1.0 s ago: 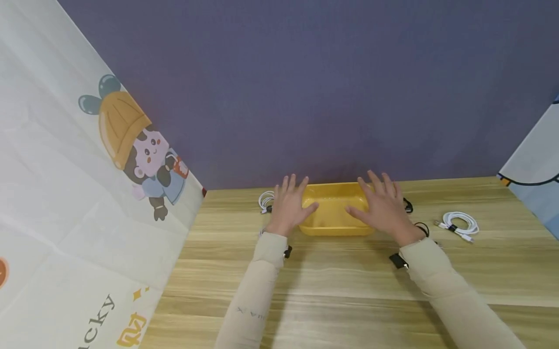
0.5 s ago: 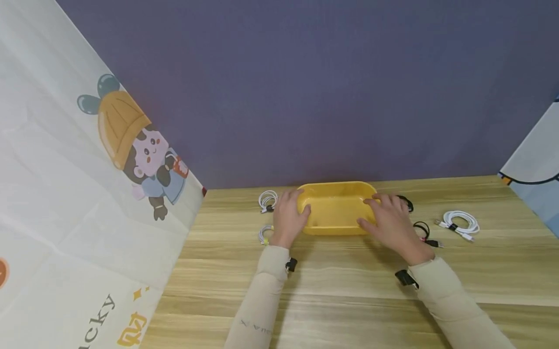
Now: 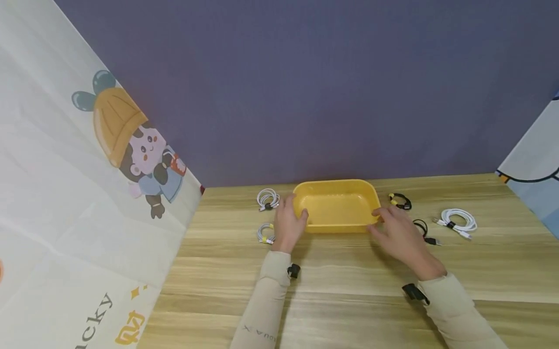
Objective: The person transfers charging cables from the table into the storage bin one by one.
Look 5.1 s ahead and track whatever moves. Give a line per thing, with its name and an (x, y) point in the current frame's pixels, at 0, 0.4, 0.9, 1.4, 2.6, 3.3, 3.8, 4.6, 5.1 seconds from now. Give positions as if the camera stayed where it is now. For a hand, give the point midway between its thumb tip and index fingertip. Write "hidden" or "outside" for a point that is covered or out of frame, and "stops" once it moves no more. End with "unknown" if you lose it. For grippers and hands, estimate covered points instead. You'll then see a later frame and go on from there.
right hand: (375, 222) (383, 227) (402, 220) (419, 216) (431, 229) (433, 236) (433, 238) (433, 234) (430, 229)

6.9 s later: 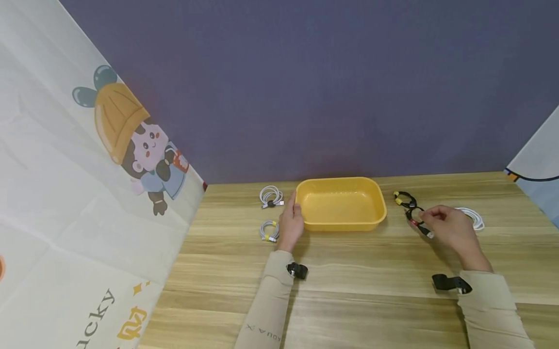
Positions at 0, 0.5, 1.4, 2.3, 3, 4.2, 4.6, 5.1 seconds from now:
black cable with red tie: (418, 219) (418, 213) (411, 204) (403, 201) (393, 206) (381, 171) (374, 159) (370, 160)
right hand: (427, 216) (429, 211) (424, 202) (417, 198) (408, 204) (391, 165) (384, 152) (380, 153)

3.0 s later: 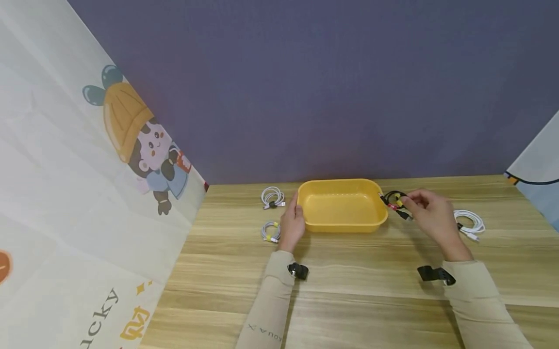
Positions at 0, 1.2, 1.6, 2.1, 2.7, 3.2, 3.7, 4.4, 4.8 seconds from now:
black cable with red tie: (396, 202) (383, 168) (376, 157) (372, 158) (370, 175) (365, 199) (364, 203) (363, 206) (363, 208)
left hand: (300, 198) (308, 178) (310, 170) (310, 170) unknown
right hand: (410, 199) (393, 163) (385, 151) (381, 151) (378, 170) (374, 194) (371, 199) (370, 202) (369, 204)

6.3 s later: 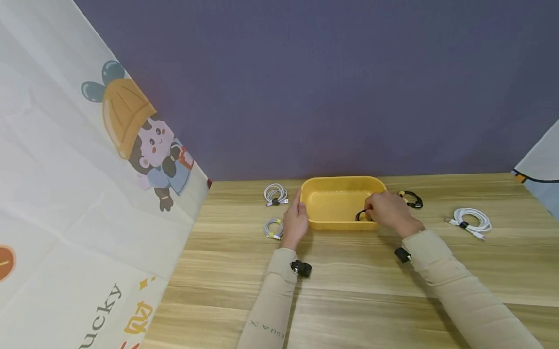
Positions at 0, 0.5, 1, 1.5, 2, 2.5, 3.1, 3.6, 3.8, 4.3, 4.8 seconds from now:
right hand: (371, 216) (372, 216) (377, 215) (377, 214) (379, 207) (379, 206) (377, 204) (373, 198) (374, 197) (375, 194) (376, 191)

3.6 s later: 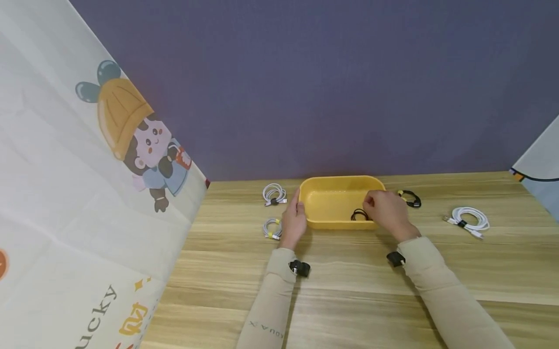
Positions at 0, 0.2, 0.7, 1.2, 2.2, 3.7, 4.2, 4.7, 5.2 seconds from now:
right hand: (370, 205) (371, 204) (372, 201) (373, 198) (396, 188) (411, 196) (411, 198) (412, 204) (412, 214)

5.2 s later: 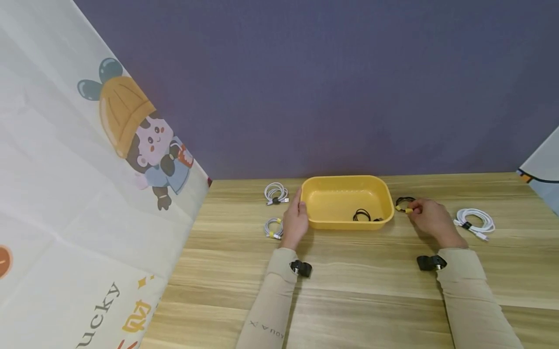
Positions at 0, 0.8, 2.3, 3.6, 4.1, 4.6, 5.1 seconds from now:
black cable with yellow tie: (405, 205) (405, 205) (408, 194) (407, 187) (406, 177) (404, 174) (401, 174)
right hand: (413, 212) (414, 213) (416, 200) (414, 195) (414, 184) (412, 181) (410, 181)

